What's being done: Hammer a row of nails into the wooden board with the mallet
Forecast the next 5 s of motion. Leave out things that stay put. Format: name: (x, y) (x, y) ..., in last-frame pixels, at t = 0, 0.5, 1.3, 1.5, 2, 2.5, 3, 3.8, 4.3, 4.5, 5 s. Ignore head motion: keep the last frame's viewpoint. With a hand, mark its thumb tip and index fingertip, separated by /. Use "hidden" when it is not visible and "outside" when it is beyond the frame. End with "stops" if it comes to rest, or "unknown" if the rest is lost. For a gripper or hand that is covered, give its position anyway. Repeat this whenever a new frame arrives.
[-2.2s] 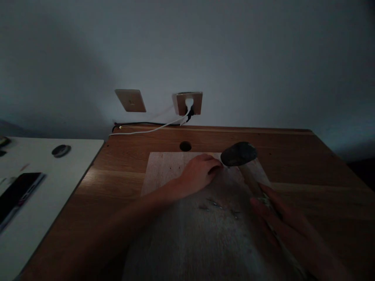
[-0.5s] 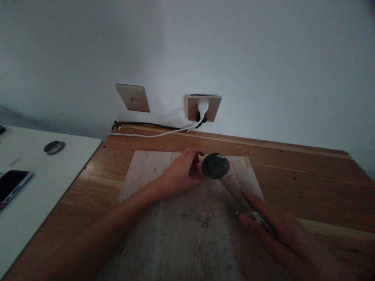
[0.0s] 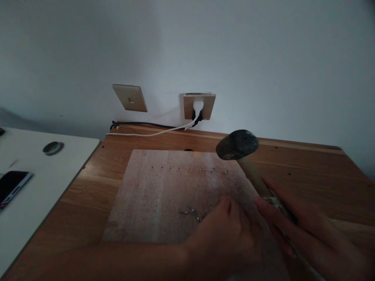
black-headed mallet with wooden handle: (253, 175) (250, 176) (235, 179) (234, 180) (223, 184) (216, 189) (224, 186) (225, 184) (224, 184) (224, 185) (217, 185)
small metal nail: (221, 196) (222, 189) (192, 166) (191, 167) (191, 167) (189, 169) (190, 169) (190, 169) (190, 169) (190, 169) hidden
left hand: (251, 233)/(249, 220) (214, 193)/(216, 193) (189, 166)/(194, 166) (189, 167)/(193, 167) (189, 169)/(192, 164) (184, 172)/(191, 154) (193, 217)/(193, 219) (177, 167)/(184, 166) (176, 167)/(183, 167) (175, 167)/(182, 167) (179, 168)/(184, 167)
right hand: (255, 201)/(243, 182) (250, 198)/(243, 183) (237, 199)/(230, 184) (235, 198)/(229, 184) (223, 202)/(220, 186) (219, 211)/(215, 190) (226, 205)/(223, 188) (225, 203)/(220, 188) (225, 204)/(218, 187) (225, 204)/(220, 188) (218, 205)/(214, 187)

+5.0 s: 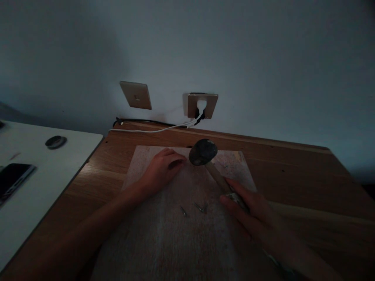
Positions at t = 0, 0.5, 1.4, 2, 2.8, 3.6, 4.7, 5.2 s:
black-headed mallet with wooden handle: (219, 178) (205, 178) (215, 177) (205, 173) (201, 174) (195, 180) (218, 166) (205, 169)
left hand: (182, 164)/(186, 162) (177, 166)/(182, 152) unknown
right hand: (220, 195)/(215, 182) (207, 194)/(205, 179) (214, 193)/(210, 182) (202, 190)/(200, 178) (198, 190)/(200, 178) (195, 194)/(196, 180) (213, 179)/(211, 165) (201, 184)/(202, 174)

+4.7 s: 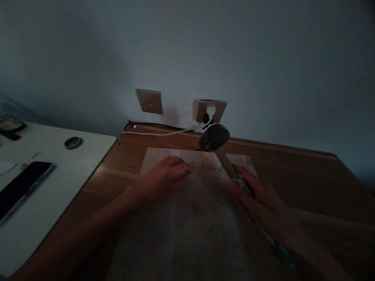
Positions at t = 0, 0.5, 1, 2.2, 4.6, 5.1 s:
black-headed mallet with wooden handle: (229, 167) (211, 169) (205, 175) (197, 174) (197, 243) (197, 243)
pale wooden board: (193, 214) (193, 214) (193, 214) (193, 214) (189, 217) (171, 221)
left hand: (187, 175)/(191, 174) (173, 163)/(176, 163) (174, 163)/(177, 163) (196, 223)/(195, 220) (144, 189)/(146, 172) (115, 213)/(121, 192)
right hand: (224, 179)/(221, 167) (213, 184)/(211, 175) (206, 189)/(205, 181) (199, 188)/(200, 180) (261, 250)/(257, 232) unknown

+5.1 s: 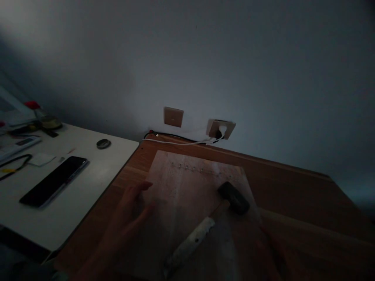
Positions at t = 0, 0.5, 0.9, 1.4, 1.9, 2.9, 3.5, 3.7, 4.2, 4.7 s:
black-headed mallet with wooden handle: (217, 212) (217, 212) (217, 212) (217, 212) (243, 234) (264, 239) stops
pale wooden board: (193, 212) (146, 203) (146, 203) (195, 221) (206, 221) stops
left hand: (150, 200)/(150, 186) (102, 170)/(102, 170) (106, 179)/(106, 175) (143, 212)/(151, 201) (159, 196)/(166, 187) (180, 173)/(185, 170) (188, 174)/(188, 177) (190, 176)/(187, 177) (195, 167)/(192, 174) (198, 178)/(193, 179)

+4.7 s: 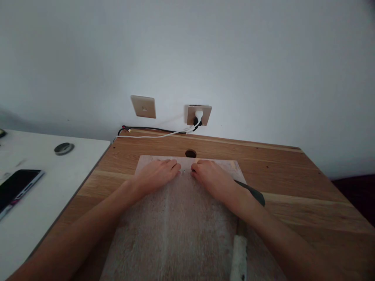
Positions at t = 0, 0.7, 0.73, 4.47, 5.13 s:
pale wooden board: (188, 215) (188, 215) (188, 215) (227, 208) (191, 207)
left hand: (177, 171)/(174, 173) (183, 166)/(179, 172) (184, 168)/(180, 172) (173, 215)/(180, 202) (150, 229)/(167, 220)
right hand: (195, 171)/(194, 175) (207, 169)/(203, 171) (207, 169)/(204, 172) (324, 268)/(293, 244) (232, 248)/(227, 223)

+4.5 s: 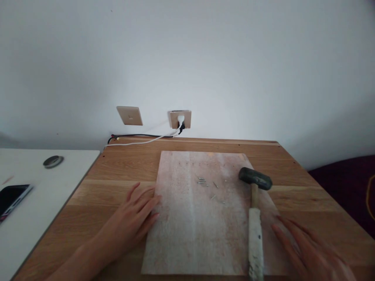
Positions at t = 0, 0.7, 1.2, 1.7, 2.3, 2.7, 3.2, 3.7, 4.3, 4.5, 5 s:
black-headed mallet with wooden handle: (255, 203) (255, 203) (237, 210) (237, 202) (237, 193) (236, 194) (236, 190) stops
pale wooden board: (211, 203) (176, 205) stops
small metal nail: hidden (162, 221) (174, 219) (175, 194) (208, 164) (208, 165) (209, 165) (208, 167) (205, 166) stops
left hand: (156, 214)/(163, 201) (132, 226)/(148, 218) (170, 231)/(177, 223) (171, 196)/(176, 198) (205, 167)/(208, 167) (206, 167)/(209, 168) (206, 169)/(209, 167) (205, 169)/(211, 160) (193, 177)/(199, 172) (179, 195)/(183, 194) (192, 170)/(196, 171)
right hand: (296, 248)/(269, 230) (209, 237)/(206, 216) (236, 227)/(239, 206) unknown

